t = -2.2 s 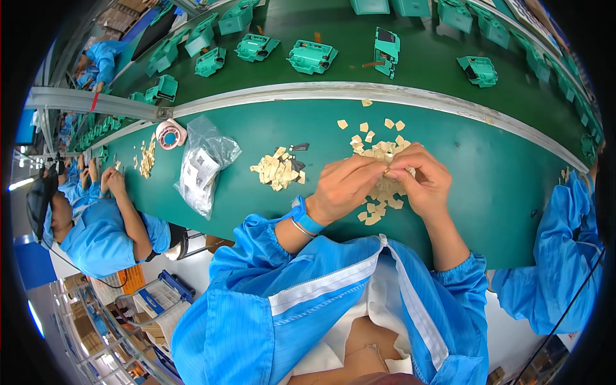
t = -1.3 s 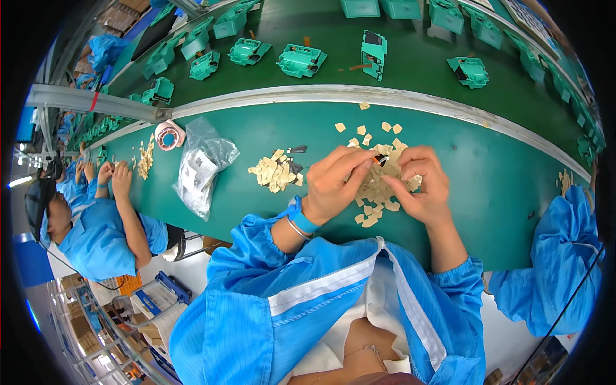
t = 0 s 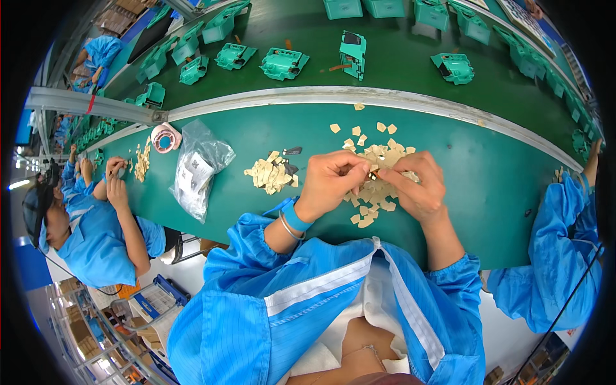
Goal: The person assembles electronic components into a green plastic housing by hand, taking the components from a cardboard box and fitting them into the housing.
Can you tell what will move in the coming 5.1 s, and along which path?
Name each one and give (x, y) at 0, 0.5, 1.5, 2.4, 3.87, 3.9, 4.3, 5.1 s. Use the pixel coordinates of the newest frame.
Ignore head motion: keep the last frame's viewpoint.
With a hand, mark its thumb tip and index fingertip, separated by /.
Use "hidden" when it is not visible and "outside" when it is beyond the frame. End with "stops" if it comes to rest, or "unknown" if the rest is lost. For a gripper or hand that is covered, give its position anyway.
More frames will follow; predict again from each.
small black adhesive strip: (372, 174) (464, 125) (471, 110) (477, 113) (461, 118) (460, 117) (462, 117) (479, 127)
left hand: (365, 165)/(370, 168) (371, 172)/(367, 168) (384, 166)/(369, 172) (385, 170)/(370, 173) (352, 169)/(333, 186) (352, 168)/(333, 186) (356, 168)/(337, 186) (369, 175)/(349, 191)
right hand: (391, 179)/(386, 170) (464, 136)/(470, 132) (474, 112)/(477, 115) (478, 115)/(480, 117) (459, 120)/(464, 121) (459, 120)/(463, 121) (461, 119)/(465, 120) (477, 129)/(481, 130)

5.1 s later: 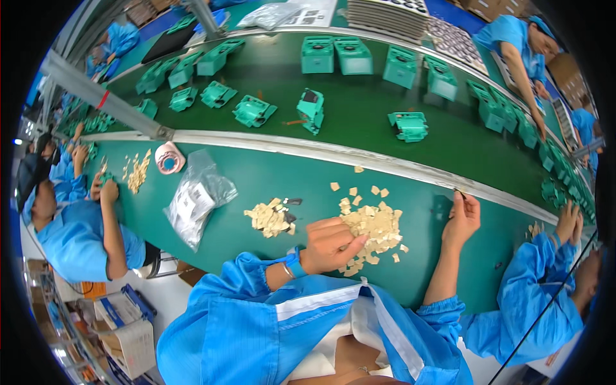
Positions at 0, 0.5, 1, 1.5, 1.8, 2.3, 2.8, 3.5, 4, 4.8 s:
small black adhesive strip: (459, 192) (457, 191) (451, 188) (451, 189) (451, 191) (455, 192) (452, 188) (455, 186) (451, 178) (392, 180)
left hand: (361, 233)/(342, 246) (363, 239)/(350, 241) (292, 123)/(305, 89) (247, 114)/(242, 114) (247, 117)/(243, 114) (247, 125)/(231, 106) (349, 276)/(350, 206) (365, 222)/(377, 188) (365, 286)/(362, 221) (231, 277)/(251, 275)
right hand: (457, 193)/(461, 194) (457, 193)/(460, 194) (452, 191)/(454, 191) (451, 192)/(454, 192) (451, 193)/(454, 194) (452, 194)/(455, 192) (451, 191)/(455, 190) (452, 188)/(457, 187) (432, 211)/(450, 180) (386, 225)/(404, 178)

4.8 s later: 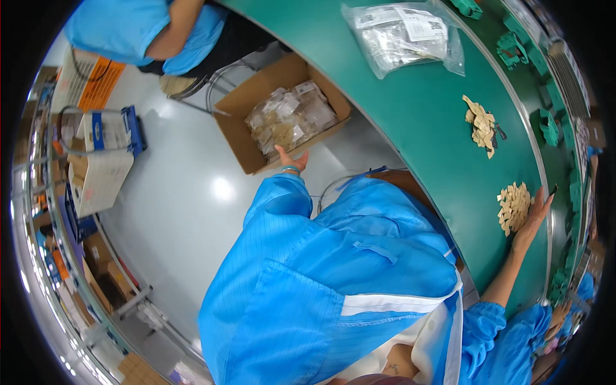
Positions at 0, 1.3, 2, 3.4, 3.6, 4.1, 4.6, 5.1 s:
small black adhesive strip: (554, 190) (507, 155) (401, 64) (557, 198) (517, 187) (464, 107) (386, 85) (532, 152)
large pile of beige backing paper scraps: (514, 207) (454, 167) (341, 104) hidden hidden (320, 140) (305, 138) (293, 158)
open cardboard box: (282, 113) (332, 126) (312, 114) (332, 124) (332, 127) (319, 124) (302, 126) (270, 150)
left hand: (276, 145)/(293, 156) (296, 124)/(298, 129) (298, 111)/(300, 119) (293, 112)/(294, 118) (295, 111)/(295, 118) (284, 117)/(287, 125) (279, 134)/(283, 140) (285, 193)/(289, 192)
right hand: (539, 215)/(551, 193) (478, 172)/(500, 160) (352, 102)/(399, 80) (524, 199)/(544, 188) (480, 212)/(509, 189) (433, 178)/(457, 114) (369, 161)/(398, 93) (516, 189)/(531, 151)

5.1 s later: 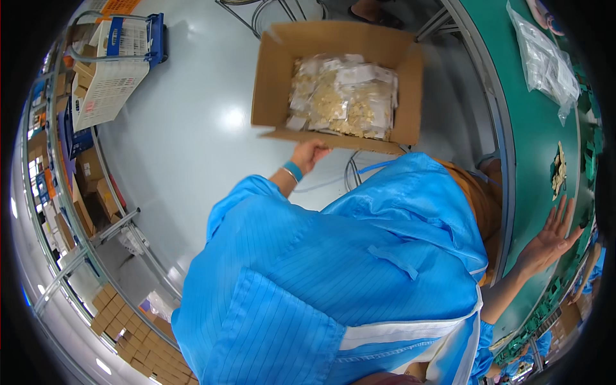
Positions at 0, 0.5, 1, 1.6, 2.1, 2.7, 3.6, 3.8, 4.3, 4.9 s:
small black adhesive strip: (584, 222) (577, 222) (574, 227) (543, 288) (543, 274) (536, 283) (538, 285) (536, 290) hidden hidden
large pile of beige backing paper scraps: (345, 106) (335, 123) (365, 95) hidden hidden hidden hidden hidden hidden hidden
small pile of beige-backed components: (559, 170) (559, 170) (559, 170) (559, 170) (559, 170) (554, 195) (568, 237) (546, 235) (568, 218) (568, 218)
open cardboard box: (339, 89) (333, 109) (408, 74) (408, 74) hidden hidden hidden hidden hidden hidden
green plastic housing: hidden hidden hidden (536, 322) (536, 322) (536, 322) (536, 322) (536, 322) (536, 322) (535, 337)
left hand: (321, 140)/(325, 140) (339, 161)/(343, 161) (411, 150)/(410, 151) (476, 214)/(479, 210) (532, 205)/(552, 172) (537, 205)/(550, 203) (546, 250)/(570, 214) (525, 236)/(540, 235) (541, 239)/(547, 245) (537, 250)/(542, 259)
right hand: (564, 244)/(582, 219) (563, 237)/(574, 220) (558, 243)/(569, 226) (541, 293)/(542, 288) (539, 283)/(540, 278) (532, 290)/(533, 285) (535, 294)/(537, 287) (532, 298)/(534, 292) (537, 324)/(533, 338) (536, 336)/(527, 347)

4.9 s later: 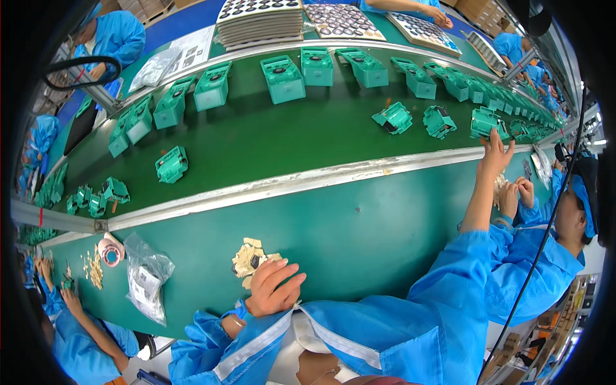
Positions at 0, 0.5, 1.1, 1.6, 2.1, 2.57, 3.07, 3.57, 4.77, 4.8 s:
small black adhesive strip: hidden (314, 180) (312, 246) (308, 245) (309, 245) (310, 244) (303, 239) (302, 244) (297, 260) (297, 260)
green plastic housing: (487, 124) (304, 247) (263, 236) (271, 239) (273, 241) (273, 244) (270, 236) (266, 233) (283, 242) (283, 242)
left hand: (293, 277)/(300, 274) (272, 251)/(276, 225) (278, 261)/(273, 238) (288, 265)/(270, 240) (292, 267)/(271, 239) (292, 266)/(271, 241) (285, 261)/(274, 236) (285, 258)/(278, 232) (277, 268)/(286, 243) (277, 268)/(286, 243)
right hand: (484, 129)/(501, 134) (308, 225)/(323, 186) (309, 248)/(315, 243) (303, 249)/(308, 242) (302, 248)/(309, 242) (303, 250)/(311, 244) (303, 242)/(304, 235) (340, 240)/(339, 206) (308, 248)/(313, 246) (308, 248)/(313, 246)

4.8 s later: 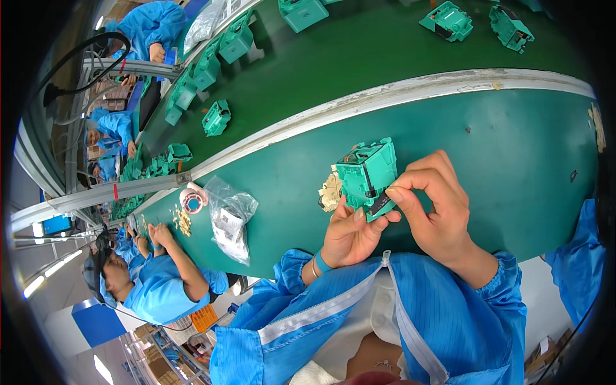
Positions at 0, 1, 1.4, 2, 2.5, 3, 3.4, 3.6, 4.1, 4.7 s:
green plastic housing: (368, 176) (368, 176) (368, 176) (369, 176) (363, 177) (363, 178) (368, 181) (370, 179) (268, 118) (254, 99)
left hand: (356, 210)/(371, 178) (360, 208)/(372, 174) (360, 210)/(374, 175) (360, 209)/(373, 176) (355, 211)/(367, 177) (358, 214)/(364, 175) (366, 217)/(370, 178) (369, 214)/(367, 173) (271, 135)/(259, 119) (292, 146)/(275, 138)

